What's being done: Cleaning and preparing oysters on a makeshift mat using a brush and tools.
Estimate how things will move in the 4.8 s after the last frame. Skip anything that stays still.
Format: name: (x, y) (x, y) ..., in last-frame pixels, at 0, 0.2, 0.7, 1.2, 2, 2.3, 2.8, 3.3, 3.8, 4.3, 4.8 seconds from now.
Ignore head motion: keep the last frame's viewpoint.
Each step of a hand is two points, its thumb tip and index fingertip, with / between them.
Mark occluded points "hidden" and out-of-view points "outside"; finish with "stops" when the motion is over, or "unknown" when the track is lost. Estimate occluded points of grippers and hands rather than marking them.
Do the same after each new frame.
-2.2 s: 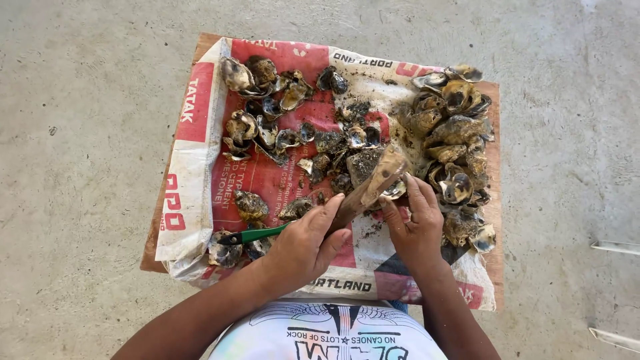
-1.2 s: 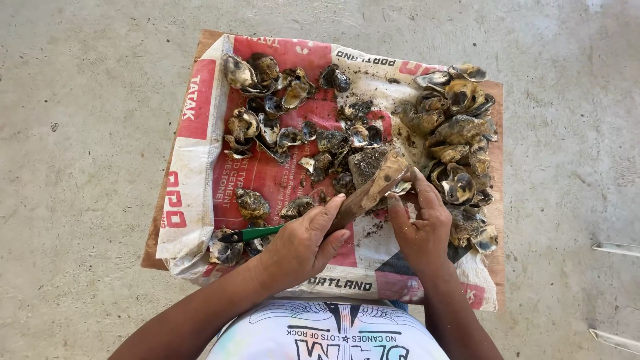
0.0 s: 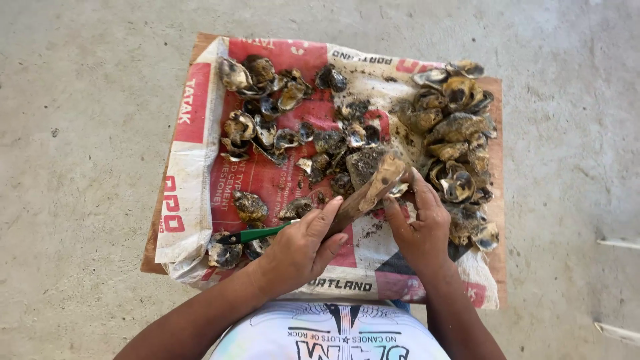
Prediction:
wooden stick: (360, 199) (356, 200) (355, 202) (321, 169) (271, 174) stops
green-handled paintbrush: (272, 231) (272, 231) (272, 231) (272, 231) (293, 212) (347, 214) (357, 213) (350, 199) (357, 213) (350, 203) (357, 224)
oyster shell: (397, 189) (395, 188) (395, 191) (383, 193) (400, 187) (397, 186) (393, 190) (391, 193) stops
left hand: (343, 241)/(337, 197) (341, 234)/(336, 194) (341, 235)/(337, 196) (307, 210)/(296, 166) (284, 230)/(286, 206) (334, 236)/(345, 212) (337, 235)/(350, 211) (332, 229)/(344, 199) (332, 237)/(350, 214) (328, 232)/(339, 203) (330, 249)/(348, 224)
right hand: (391, 200)/(413, 168) (391, 202)/(413, 171) (392, 203)/(415, 172) (380, 215)/(405, 177) (413, 199)/(417, 170) (404, 203)/(415, 173) (401, 208)/(411, 180) (400, 209)/(412, 183) (398, 211)/(409, 186) stops

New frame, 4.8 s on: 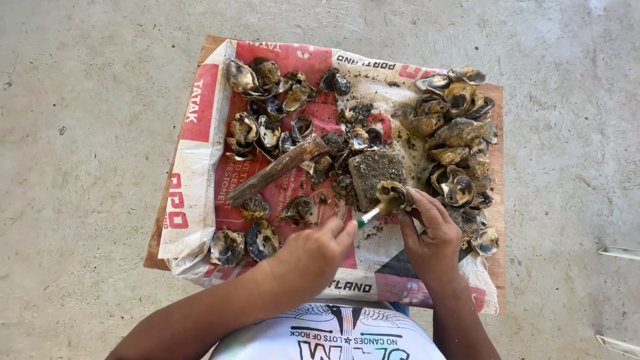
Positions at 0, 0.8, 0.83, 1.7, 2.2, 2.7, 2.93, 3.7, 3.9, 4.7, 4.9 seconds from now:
green-handled paintbrush: (358, 223) (344, 199) (350, 206) (358, 201) (366, 223) (349, 200) (349, 202) (351, 216) (355, 214) (350, 208) (360, 210)
left hand: (331, 248)/(350, 223) (318, 234)/(334, 199) (322, 240)/(340, 207) (328, 236)/(349, 198) (340, 253)/(357, 221) (320, 235)/(341, 200) (323, 234)/(343, 206) (325, 247)/(343, 214) (325, 245)/(345, 210) (320, 230)/(338, 207) (332, 235)/(351, 206)
right hand: (402, 214)/(411, 190) (401, 214)/(410, 192) (401, 214)/(410, 192) (408, 213)/(414, 189) (405, 214)/(410, 188) (406, 213)/(412, 189) (405, 212)/(413, 189) (406, 212)/(410, 197) (402, 217)/(412, 195) (407, 217)/(413, 206) (407, 219)/(413, 208)

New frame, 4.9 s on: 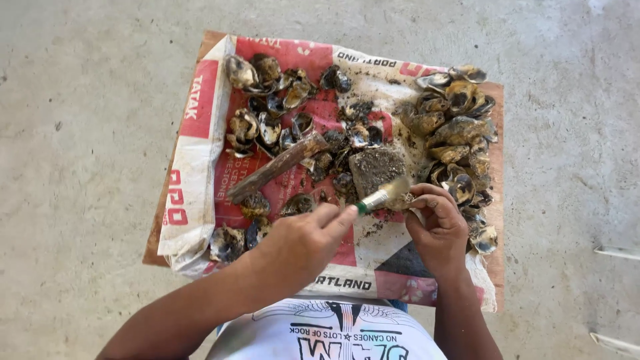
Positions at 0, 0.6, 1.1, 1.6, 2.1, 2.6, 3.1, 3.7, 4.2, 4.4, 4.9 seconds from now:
green-handled paintbrush: (360, 208) (355, 209) (347, 206) (358, 227) (344, 207) (340, 206) (359, 212) (358, 217) (345, 202) (365, 223) (342, 210)
left hand: (332, 234)/(351, 205) (323, 240)/(345, 205) (318, 243)/(339, 207) (326, 253)/(351, 226) (314, 236)/(336, 206) (310, 235)/(331, 208) (324, 245)/(349, 211) (322, 250)/(346, 218) (316, 237)/(335, 203) (332, 257)/(355, 225) (315, 241)/(334, 214)
right hand: (407, 217)/(413, 206) (405, 215)/(411, 201) (401, 215)/(411, 192) stops

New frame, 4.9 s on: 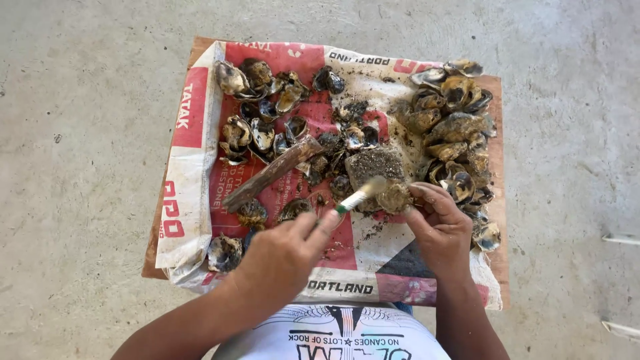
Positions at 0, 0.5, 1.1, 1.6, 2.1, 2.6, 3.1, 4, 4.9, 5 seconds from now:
green-handled paintbrush: (340, 209) (342, 204) (345, 201) (362, 228) (336, 197) (349, 210) (339, 200) (336, 200) (336, 196) (362, 220)
oyster shell: (393, 197) (401, 192) (406, 189) (410, 191) (411, 198) (410, 205) (407, 194) (406, 191) (404, 186) (405, 184)
left hand: (313, 240)/(331, 213) (306, 235)/(332, 208) (312, 234)/(334, 205) (323, 256)/(351, 229) (315, 232)/(327, 201) (315, 231)/(340, 213) (308, 238)/(331, 203) (319, 235)/(327, 203) (315, 229)/(326, 199) (327, 251)/(352, 223)
right hand: (410, 207)/(413, 186) (418, 204)/(421, 184) (426, 203)/(428, 186) (436, 204)/(433, 190) (439, 207)/(435, 191) (434, 213)/(431, 190) (429, 205)/(429, 188) (426, 203)/(430, 188) stops

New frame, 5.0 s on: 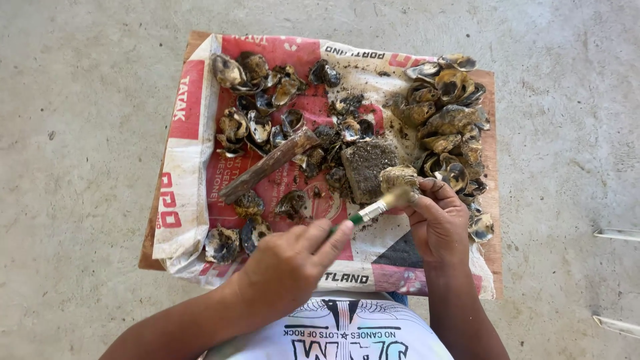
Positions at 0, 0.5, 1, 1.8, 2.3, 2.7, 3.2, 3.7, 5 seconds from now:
green-handled paintbrush: (356, 219) (338, 193) (358, 215) (356, 222) (356, 227) (354, 219) (340, 199) (358, 216) (345, 212)
oyster shell: (399, 182) (396, 183) (395, 185) (391, 189) (385, 191) (389, 190) (392, 193) (391, 188) (393, 196)
left hand: (322, 250)/(346, 222) (306, 229)/(329, 195) (317, 252)/(347, 215) (316, 260)/(344, 222) (316, 262)/(345, 227) (316, 254)/(343, 220) (305, 243)/(332, 202) (317, 256)/(348, 218) (307, 255)/(333, 214)
right hand: (417, 199)/(421, 184) (410, 202)/(420, 182) (409, 205)/(416, 186) (406, 204)/(411, 186) (402, 210)/(410, 189) (400, 214)/(409, 192) (402, 216)/(412, 190) (399, 211)/(408, 187) (407, 209)/(414, 188)

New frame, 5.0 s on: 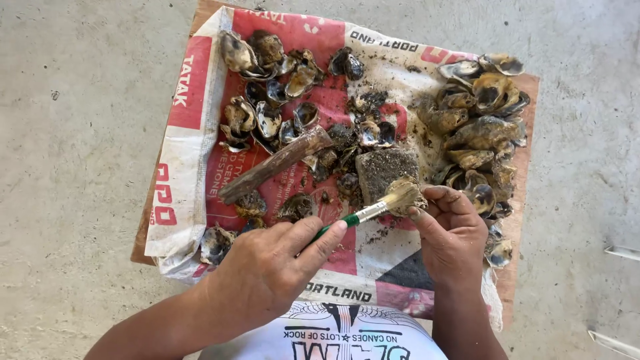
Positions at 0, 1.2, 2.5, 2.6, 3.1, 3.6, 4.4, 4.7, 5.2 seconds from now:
green-handled paintbrush: (351, 220) (364, 232) (352, 202) (369, 234) (355, 216) (356, 210) (376, 234) (379, 244) (342, 199)
oyster shell: (405, 197) (407, 200) (418, 201) (423, 204) (416, 200) (414, 204) (422, 202) (422, 199) (420, 205)
left hand: (304, 263)/(337, 222) (315, 268)/(351, 233) (312, 242)/(340, 206) (326, 269)/(356, 236) (314, 256)/(342, 218) (311, 239)/(343, 213) (330, 265)/(364, 234) (332, 275)/(367, 245) (312, 232)/(333, 205)
right hand: (419, 214)/(430, 191) (425, 222)/(431, 196) (442, 227)/(444, 199) (443, 222)/(446, 195) (439, 224)/(443, 198) (436, 229)/(441, 201) (442, 231)/(448, 203) (446, 226)/(450, 201) (444, 226)/(447, 197)

